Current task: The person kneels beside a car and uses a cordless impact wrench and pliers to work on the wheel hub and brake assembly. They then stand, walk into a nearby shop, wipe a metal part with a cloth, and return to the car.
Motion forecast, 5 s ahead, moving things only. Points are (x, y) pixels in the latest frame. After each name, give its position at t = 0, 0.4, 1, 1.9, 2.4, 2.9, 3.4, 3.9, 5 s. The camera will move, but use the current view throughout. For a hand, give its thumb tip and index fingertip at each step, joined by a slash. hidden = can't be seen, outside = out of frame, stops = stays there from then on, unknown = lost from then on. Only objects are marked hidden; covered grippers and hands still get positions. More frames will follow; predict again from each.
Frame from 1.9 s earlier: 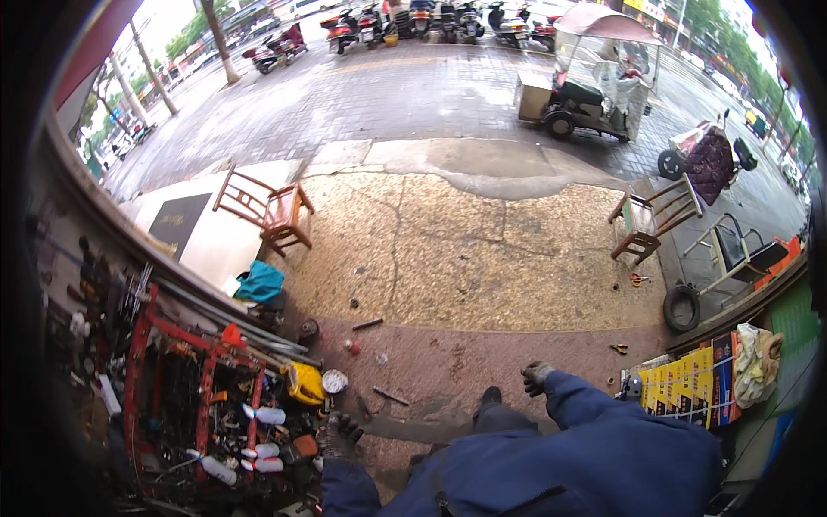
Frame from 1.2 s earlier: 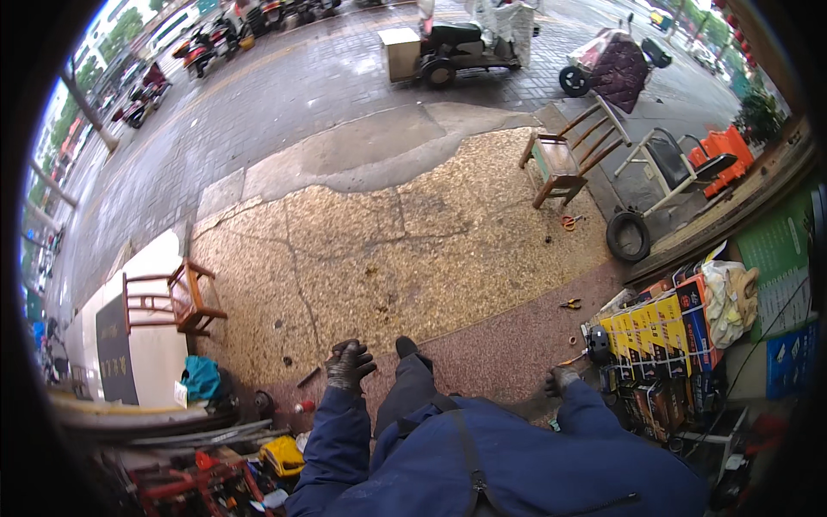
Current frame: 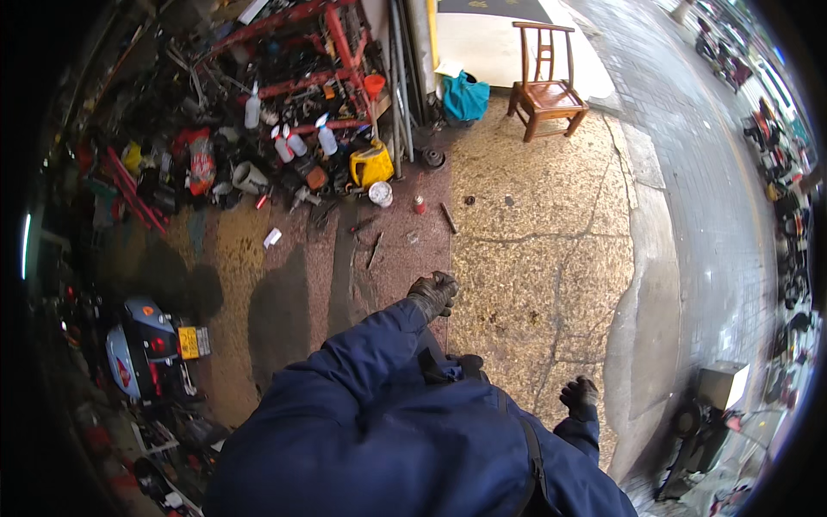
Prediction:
silver ratchet wrench: hidden hidden hidden hidden hidden (254, 83) (462, 149) (579, 368) (681, 349)
left hand: (455, 287)/(455, 286) (414, 265)/(413, 264) (366, 214)/(365, 214) (318, 77)/(323, 84) (316, 59)/(320, 65) (267, 79)/(272, 83) (439, 136)/(437, 148) (627, 197)/(624, 195) (714, 217)/(713, 216)
right hand: (580, 379)/(578, 381) (543, 380)/(540, 382) (523, 308)/(522, 311) (430, 288)/(433, 298) (388, 294)/(388, 303) (446, 269)/(443, 278) (486, 175)/(504, 159) (562, 365)/(555, 377) (679, 341)/(672, 350)

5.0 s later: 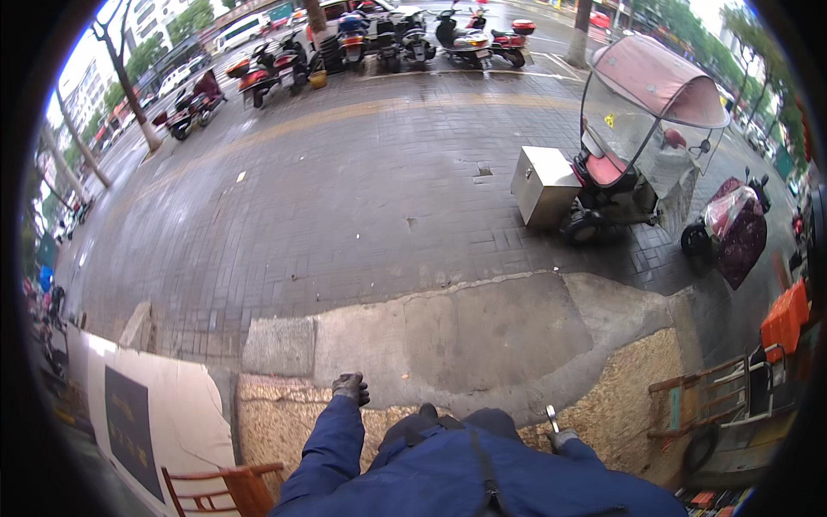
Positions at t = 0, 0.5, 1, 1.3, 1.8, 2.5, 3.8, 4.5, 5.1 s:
silver ratchet wrench: (553, 421) (552, 337) (546, 247) (532, 228) (525, 150) (534, 123) (571, 82) (569, 80) (573, 72)
left hand: (359, 375)/(358, 377) (400, 256)/(399, 257) (409, 203)/(408, 205) (415, 162)/(414, 164) (427, 133)/(426, 135) (468, 88)/(467, 89) (517, 62)/(516, 63) (529, 51)/(529, 52) (537, 46)/(536, 47)
right hand: (545, 436)/(553, 438) (548, 347)/(554, 352) (542, 253)/(546, 259) (528, 232)/(534, 236) (521, 153)/(526, 158) (531, 122)/(535, 127) (568, 83)/(570, 84) (567, 80)/(569, 81) (572, 72)/(573, 73)

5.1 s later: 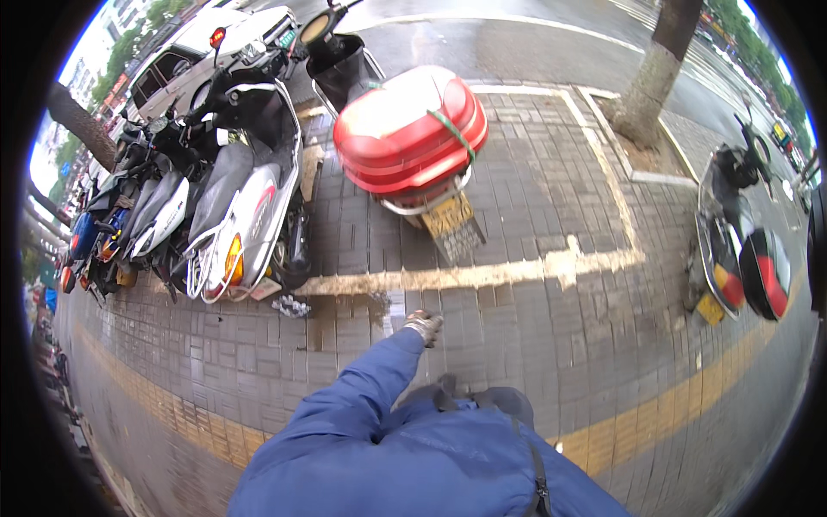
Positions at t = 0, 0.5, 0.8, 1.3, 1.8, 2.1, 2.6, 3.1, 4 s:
silver ratchet wrench: (558, 448) (623, 271) (634, 190) (590, 107) (554, 59) (528, 70) (477, 25) (451, 16) (394, 2)
left hand: (441, 319)/(437, 323) (519, 193)/(515, 200) (525, 139)/(521, 144) (487, 80)/(485, 85) (447, 63)/(447, 65) (423, 44)/(422, 46) (403, 32)/(402, 33) (380, 16)/(380, 19) (343, 15)/(341, 20)
right hand: (545, 463)/(549, 466) (619, 279)/(622, 284) (630, 198)/(633, 201) (591, 167)/(595, 170) (553, 62)/(557, 65) (529, 71)/(534, 73) (479, 26)/(482, 28) (452, 15)/(456, 16) (395, 2)/(397, 3)

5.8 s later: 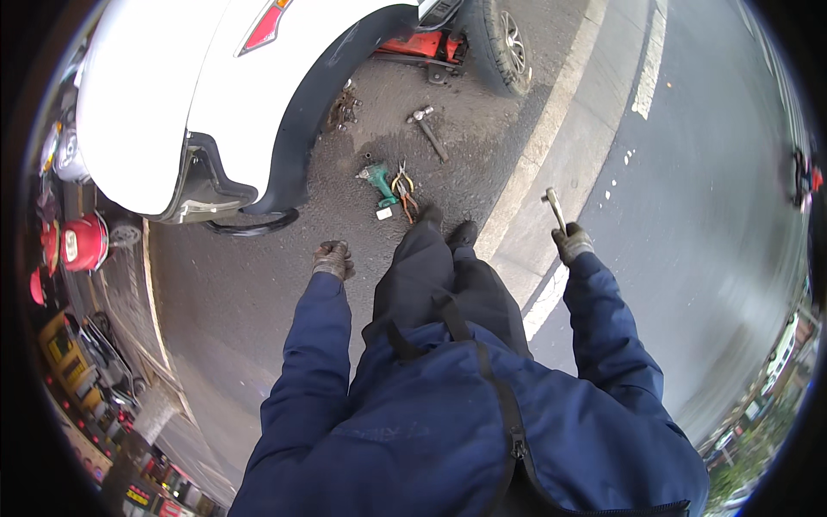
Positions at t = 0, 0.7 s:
silver ratchet wrench: (557, 213) (448, 85)
left hand: (343, 241)/(339, 244) (370, 170)/(368, 176)
right hand: (555, 232)/(562, 236) (444, 98)/(443, 88)

